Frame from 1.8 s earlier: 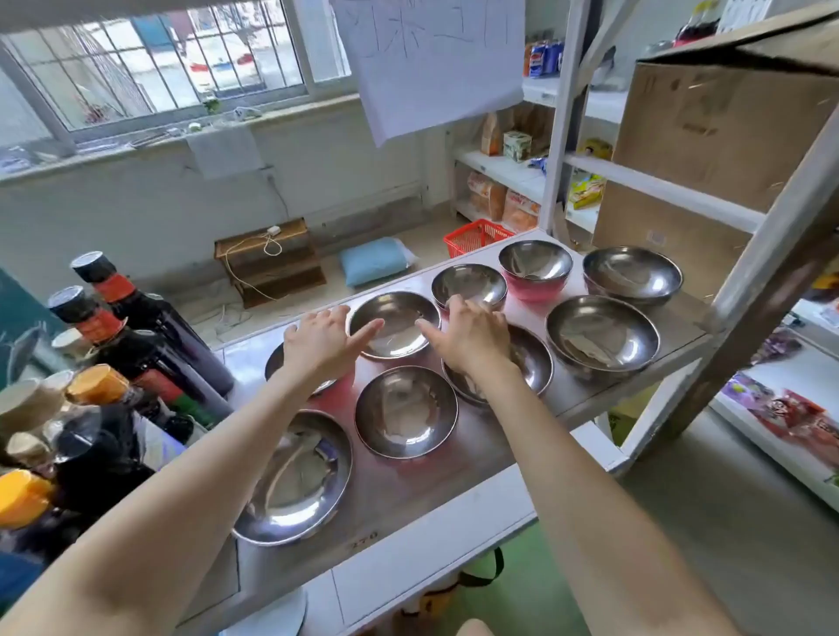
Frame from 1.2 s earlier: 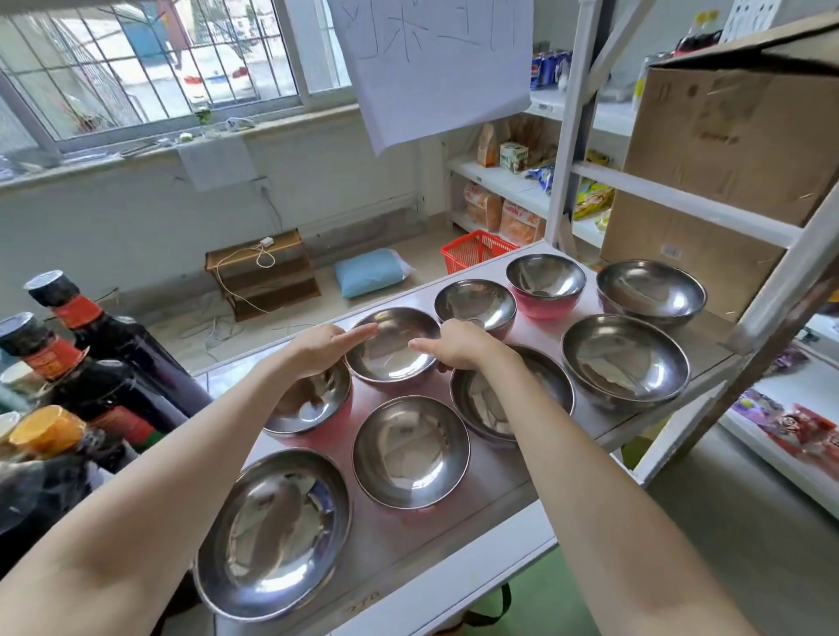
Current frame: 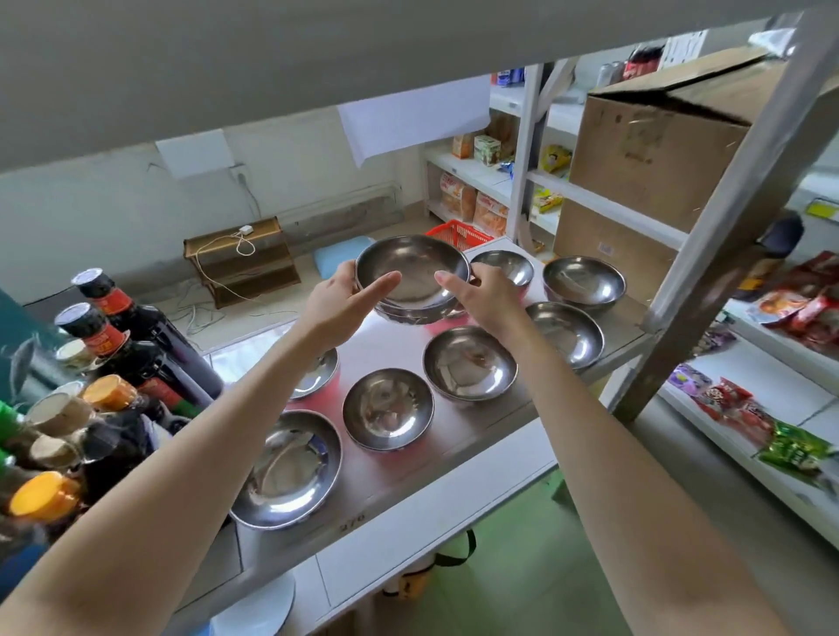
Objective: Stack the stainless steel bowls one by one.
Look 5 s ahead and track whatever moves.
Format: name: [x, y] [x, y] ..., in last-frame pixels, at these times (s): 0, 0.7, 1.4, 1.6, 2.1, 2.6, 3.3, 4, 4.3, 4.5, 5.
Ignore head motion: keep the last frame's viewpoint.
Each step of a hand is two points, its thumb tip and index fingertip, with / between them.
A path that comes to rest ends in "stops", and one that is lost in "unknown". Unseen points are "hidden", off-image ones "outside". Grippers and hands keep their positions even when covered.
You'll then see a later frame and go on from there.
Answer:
stainless steel bowl: [412, 277] [551, 285] [565, 322] [564, 331] [555, 332] [559, 348] stops
stainless steel bowl: [583, 282] [583, 282] [583, 282] [583, 282] [583, 282] [583, 282] [583, 282] [583, 282] [582, 282] [585, 272] [573, 244]
left hand: [394, 273]/[372, 272] [561, 279]/[498, 288] [579, 319]/[516, 331] [580, 329]/[520, 341] [572, 333]/[509, 344] [571, 335]/[506, 318] [583, 260]/[553, 209] [575, 283]/[536, 276] [574, 282]/[542, 287] [574, 272]/[549, 274] [554, 240]/[532, 240]
right hand: [437, 272]/[463, 293] [572, 277]/[582, 293] [583, 315]/[591, 323] [583, 322]/[585, 323] [581, 324]/[577, 319] [597, 331]/[599, 295] [607, 271]/[624, 236] [586, 279]/[615, 261] [588, 274]/[604, 270] [596, 261]/[601, 258] [597, 232]/[591, 232]

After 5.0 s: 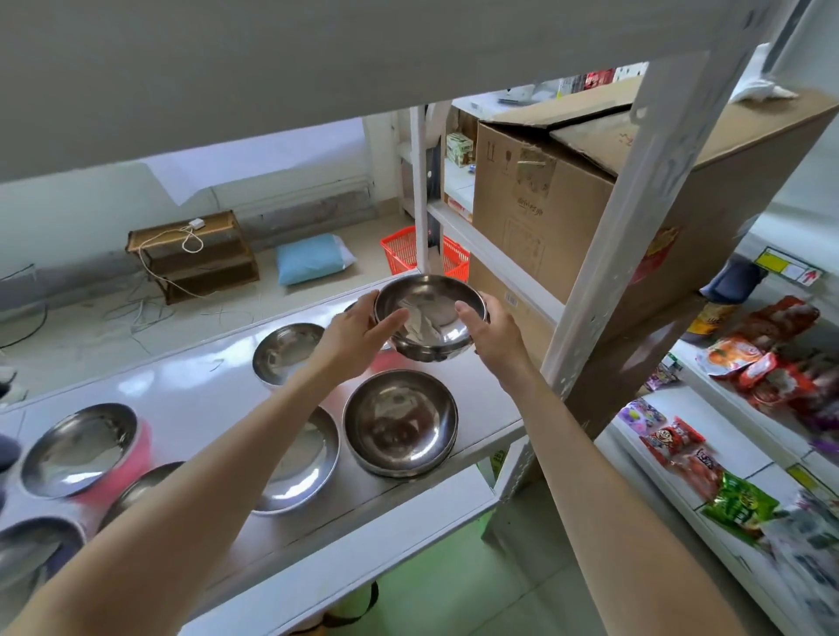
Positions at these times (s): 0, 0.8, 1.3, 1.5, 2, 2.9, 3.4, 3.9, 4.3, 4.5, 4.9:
stainless steel bowl: [429, 315] [400, 406] [403, 414] [403, 435] stops
stainless steel bowl: [33, 557] [33, 557] [33, 557] [33, 557] [33, 557] [33, 557] [33, 557] [12, 593] outside outside [190, 509]
left hand: [404, 308]/[392, 301] [381, 409]/[352, 392] [388, 425]/[338, 392] [379, 443]/[326, 393] [262, 503]/[197, 426] outside outside outside outside outside [116, 555]/[108, 471]
right hand: [460, 301]/[465, 294] [434, 383]/[443, 362] [431, 402]/[450, 375] [431, 414]/[457, 378] [368, 439]/[399, 358] [16, 593]/[63, 477] [33, 565]/[114, 521] [24, 562]/[97, 523] outside/[76, 520] [34, 558]/[103, 527] [223, 497]/[263, 464]

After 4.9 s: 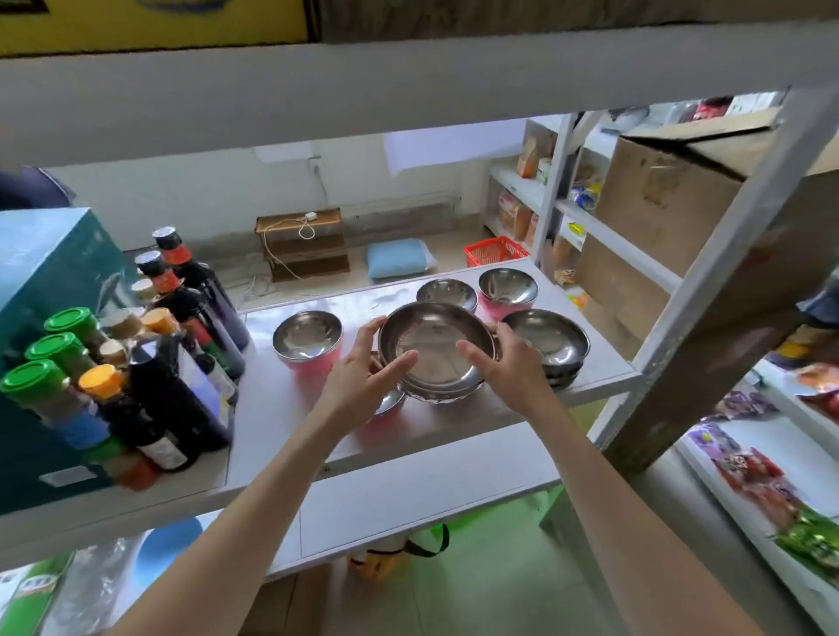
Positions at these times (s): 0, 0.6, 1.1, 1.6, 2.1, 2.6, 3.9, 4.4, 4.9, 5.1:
stainless steel bowl: [435, 349] [563, 309] [563, 317] [557, 327] [557, 344] stops
stainless steel bowl: [449, 356] [449, 356] [449, 356] [449, 356] [449, 356] [449, 356] [449, 356] [449, 357] [450, 346] [460, 342]
left hand: [413, 353]/[388, 318] [547, 305]/[510, 282] [554, 312]/[511, 292] [561, 329]/[499, 308] [549, 332]/[493, 304] [495, 326]/[448, 283] [426, 348]/[418, 320] [436, 350]/[425, 347] [433, 338]/[428, 322] [437, 339]/[433, 317]
right hand: [459, 343]/[472, 336] [583, 298]/[585, 304] [577, 307]/[575, 316] [568, 323]/[562, 306] [574, 318]/[571, 291] [557, 301]/[561, 255] [462, 382]/[500, 374] [462, 368]/[479, 389] [462, 358]/[484, 373] [476, 351]/[502, 363]

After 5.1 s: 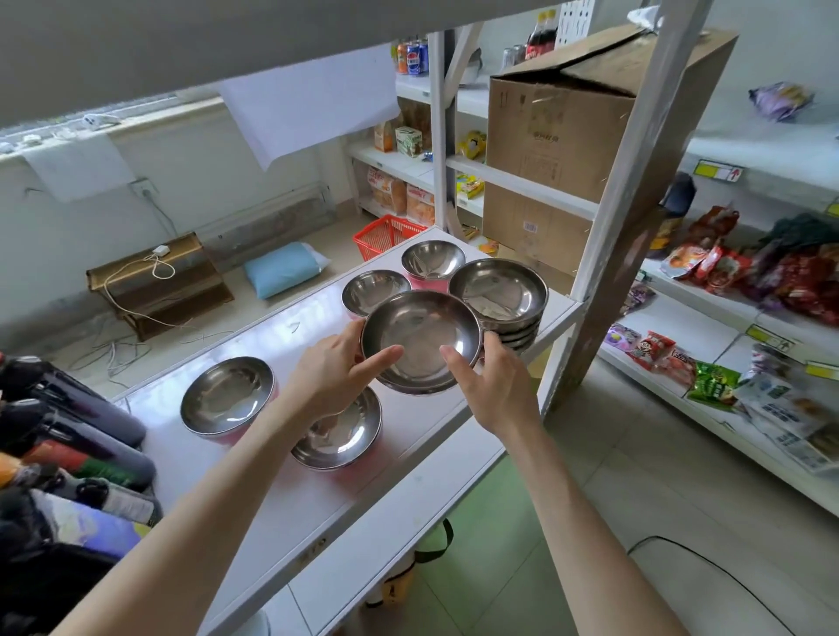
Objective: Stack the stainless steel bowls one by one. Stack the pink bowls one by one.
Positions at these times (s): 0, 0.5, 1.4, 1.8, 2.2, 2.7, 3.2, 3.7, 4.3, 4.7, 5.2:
stainless steel bowl: [421, 341] [505, 296] [500, 263] [501, 282] stops
pink bowl with steel interior: [433, 262] [433, 262] [433, 262] [433, 262] [433, 262] [433, 262] [433, 262] [433, 262] [433, 262] [433, 263] [441, 228]
left hand: [400, 347]/[377, 323] [486, 313]/[461, 288] [498, 270]/[453, 256] [511, 280]/[472, 268] [507, 284]/[455, 287] [510, 269]/[447, 242] [472, 216]/[418, 194] [432, 233]/[387, 227] [427, 259]/[396, 276] [430, 260]/[401, 281] [436, 222]/[415, 234]
right hand: [445, 344]/[470, 346] [536, 286]/[542, 287] [521, 256]/[538, 269] [524, 277]/[533, 285] [532, 273]/[534, 286] [542, 249]/[530, 205] [496, 216]/[491, 178] [457, 222]/[457, 199] [444, 250]/[444, 245] [441, 257]/[442, 259] [447, 213]/[443, 216]

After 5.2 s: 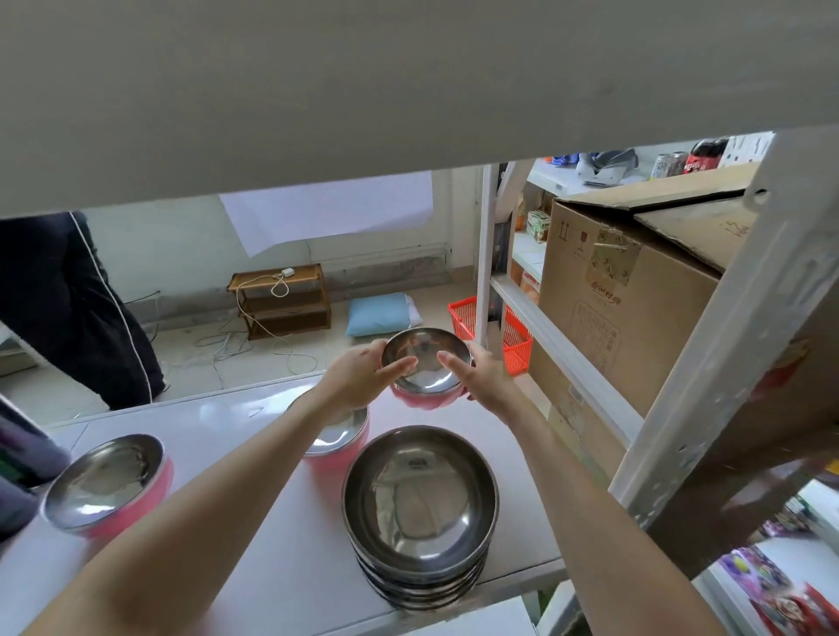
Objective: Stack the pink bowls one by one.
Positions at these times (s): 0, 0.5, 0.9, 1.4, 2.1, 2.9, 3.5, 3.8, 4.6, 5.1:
pink bowl with steel interior: [427, 366] [417, 351] [299, 408] [59, 527] [115, 580] [107, 607] stops
pink bowl with steel interior: [334, 431] [334, 431] [334, 431] [334, 431] [334, 431] [334, 431] [334, 431] [334, 431] [325, 424] [334, 414]
left hand: [415, 359]/[400, 360] [397, 340]/[381, 325] [273, 400]/[271, 357] [35, 517]/[72, 463] [80, 591]/[112, 525] [42, 596]/[84, 532] [182, 471]/[170, 364] [270, 430]/[244, 351] [319, 431]/[293, 427] [324, 408]/[309, 422]
right hand: [437, 351]/[450, 346] [425, 331]/[441, 328] [329, 375]/[354, 370] [92, 500]/[171, 462] [142, 560]/[200, 538] [124, 590]/[216, 490] [249, 455]/[293, 354] [328, 405]/[350, 326] [348, 411]/[362, 394] [351, 399]/[357, 403]

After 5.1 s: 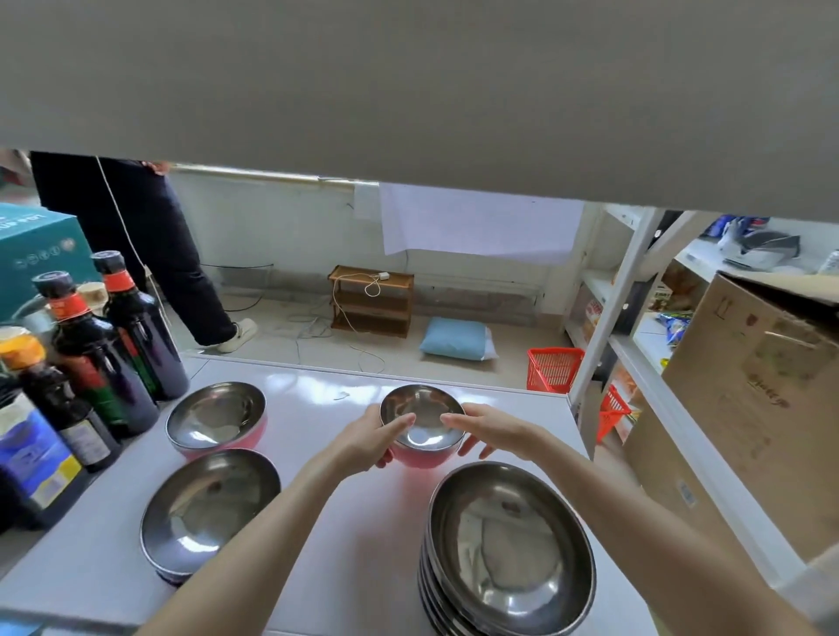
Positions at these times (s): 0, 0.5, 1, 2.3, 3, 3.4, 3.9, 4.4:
pink bowl with steel interior: [422, 424] [419, 384] [335, 380] [203, 494] [195, 497] stops
left hand: [413, 415]/[392, 422] [401, 369]/[389, 375] [320, 362]/[321, 375] [173, 488]/[223, 442] [132, 455]/[168, 384] [144, 400]/[171, 334] [204, 396]/[201, 353] [205, 420]/[203, 419]
right hand: [439, 415]/[440, 419] [451, 374]/[447, 390] [381, 373]/[379, 397] [242, 507]/[263, 522] [208, 485]/[277, 425] [209, 415]/[257, 346] [251, 388]/[279, 343] [252, 401]/[264, 417]

